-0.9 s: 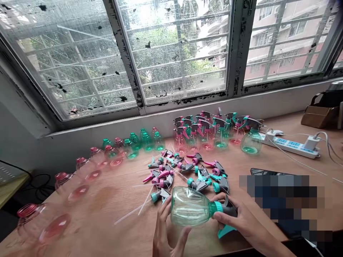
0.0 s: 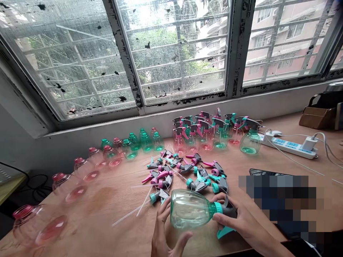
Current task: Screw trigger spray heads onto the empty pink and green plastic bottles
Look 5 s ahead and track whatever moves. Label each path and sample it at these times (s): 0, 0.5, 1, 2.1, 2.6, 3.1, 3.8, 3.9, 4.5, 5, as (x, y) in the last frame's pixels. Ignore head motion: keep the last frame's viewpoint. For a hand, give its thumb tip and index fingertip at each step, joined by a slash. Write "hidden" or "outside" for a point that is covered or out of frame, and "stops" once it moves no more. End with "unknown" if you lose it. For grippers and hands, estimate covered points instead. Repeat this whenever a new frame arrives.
left hand: (185, 227)/(174, 205) (186, 227)/(173, 203) (185, 227)/(171, 202) (181, 226)/(173, 208) (185, 230)/(171, 205) (185, 227)/(172, 204) (184, 224)/(172, 201) (180, 221)/(173, 202) stops

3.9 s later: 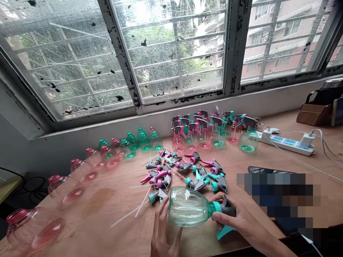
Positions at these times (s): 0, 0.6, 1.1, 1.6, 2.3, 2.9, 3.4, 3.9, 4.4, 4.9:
left hand: (179, 221)/(171, 202) (179, 222)/(170, 204) (177, 222)/(172, 204) (177, 223)/(171, 208) (176, 222)/(170, 210) (174, 220)/(169, 209) (187, 229)/(167, 203) (185, 227)/(167, 204) stops

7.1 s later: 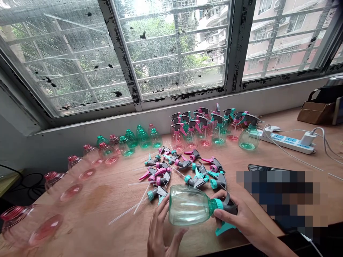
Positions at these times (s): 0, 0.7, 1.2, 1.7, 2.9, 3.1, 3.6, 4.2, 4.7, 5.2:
left hand: (181, 225)/(170, 202) (175, 220)/(170, 202) (177, 220)/(170, 202) (179, 222)/(169, 206) (181, 223)/(170, 200) (183, 224)/(169, 201) (184, 223)/(171, 202) (184, 224)/(170, 202) (176, 220)/(170, 202) (175, 220)/(169, 202)

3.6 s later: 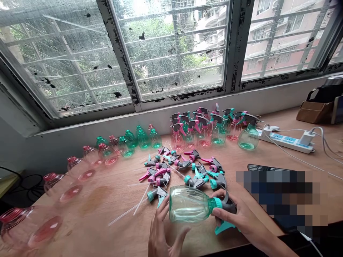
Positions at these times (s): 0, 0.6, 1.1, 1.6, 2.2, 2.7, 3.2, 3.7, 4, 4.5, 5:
left hand: (184, 223)/(170, 203) (183, 225)/(170, 203) (176, 221)/(170, 203) (175, 221)/(169, 203) (174, 219)/(170, 204) (178, 219)/(170, 200) (181, 221)/(171, 199) (182, 221)/(169, 199) (184, 223)/(169, 200) (177, 219)/(171, 202) (175, 219)/(172, 202)

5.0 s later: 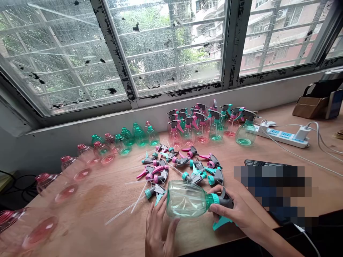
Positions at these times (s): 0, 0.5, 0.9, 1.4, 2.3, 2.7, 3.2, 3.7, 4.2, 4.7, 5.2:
left hand: (172, 217)/(169, 200) (176, 220)/(166, 199) (177, 218)/(167, 198) (180, 220)/(164, 198) (181, 222)/(165, 200) (181, 220)/(166, 200) (173, 218)/(168, 204) (174, 220)/(168, 206) (180, 223)/(167, 202) (180, 222)/(168, 199) (181, 222)/(167, 199)
right hand: (209, 205)/(210, 199) (208, 212)/(208, 201) (209, 208)/(208, 201) (208, 213)/(207, 206) (209, 209)/(210, 200) (209, 206)/(210, 199) (209, 205)/(210, 200) (208, 210)/(209, 202) stops

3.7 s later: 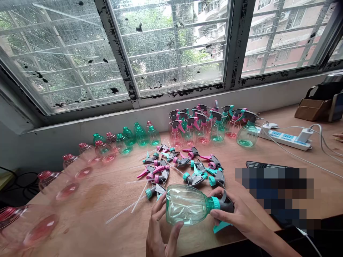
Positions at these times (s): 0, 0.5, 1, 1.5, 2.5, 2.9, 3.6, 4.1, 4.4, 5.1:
left hand: (176, 220)/(169, 206) (181, 223)/(168, 202) (181, 222)/(169, 199) (182, 222)/(168, 198) (181, 221)/(168, 202) (175, 220)/(169, 203) (176, 220)/(170, 203) (179, 223)/(170, 204) (181, 222)/(169, 200) (186, 226)/(170, 201)

